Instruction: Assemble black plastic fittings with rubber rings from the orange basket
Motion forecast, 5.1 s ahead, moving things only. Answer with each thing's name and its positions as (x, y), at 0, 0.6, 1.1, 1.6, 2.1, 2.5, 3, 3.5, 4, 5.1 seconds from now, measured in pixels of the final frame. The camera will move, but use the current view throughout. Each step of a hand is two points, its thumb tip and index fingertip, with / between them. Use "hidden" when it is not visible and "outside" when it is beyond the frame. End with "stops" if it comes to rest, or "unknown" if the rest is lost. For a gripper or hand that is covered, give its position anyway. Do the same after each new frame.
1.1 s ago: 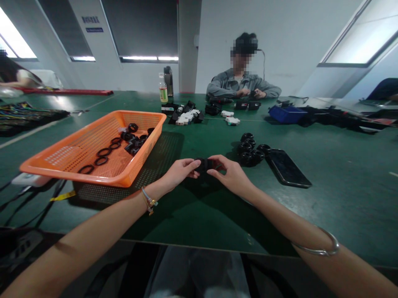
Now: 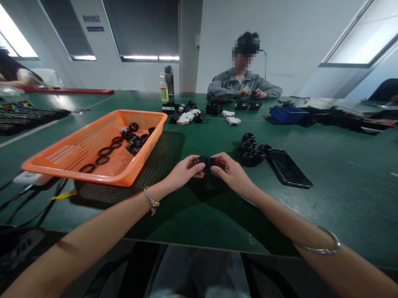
black plastic threaded fitting: (206, 164) (208, 168) (207, 165) (210, 166) (214, 169) stops
left hand: (207, 165)/(203, 162) (206, 162)/(206, 172) (208, 171)/(206, 164) (213, 173)/(210, 164) (214, 163)/(211, 171) (218, 171)/(212, 174) (216, 179)/(212, 166) (216, 180)/(213, 165) (216, 166)/(212, 174) (217, 179)/(214, 166)
right hand: (211, 168)/(209, 163) (213, 169)/(209, 163) (213, 165)/(211, 164) (217, 165)/(215, 164) (219, 158)/(219, 165) (222, 163)/(220, 169) (223, 160)/(221, 167) (223, 158)/(221, 168) (222, 162)/(219, 167) (224, 159)/(221, 167)

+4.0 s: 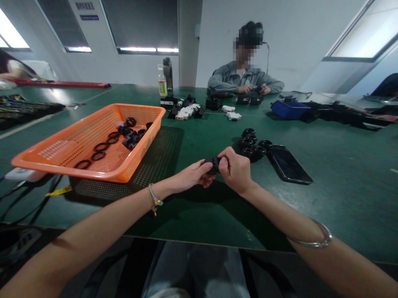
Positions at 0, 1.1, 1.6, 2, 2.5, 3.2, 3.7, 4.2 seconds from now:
left hand: (215, 162)/(211, 170) (215, 175)/(213, 162) (207, 154)/(209, 167) (214, 163)/(208, 168) (214, 173)/(210, 159) (208, 176)/(209, 164) (214, 171)/(210, 165) (212, 176)/(209, 164)
right hand: (221, 157)/(218, 162) (223, 155)/(220, 163) (218, 154)/(217, 159) (219, 157)/(216, 163) (222, 156)/(219, 161) (212, 157)/(215, 164) (218, 154)/(216, 160) (218, 156)/(215, 164)

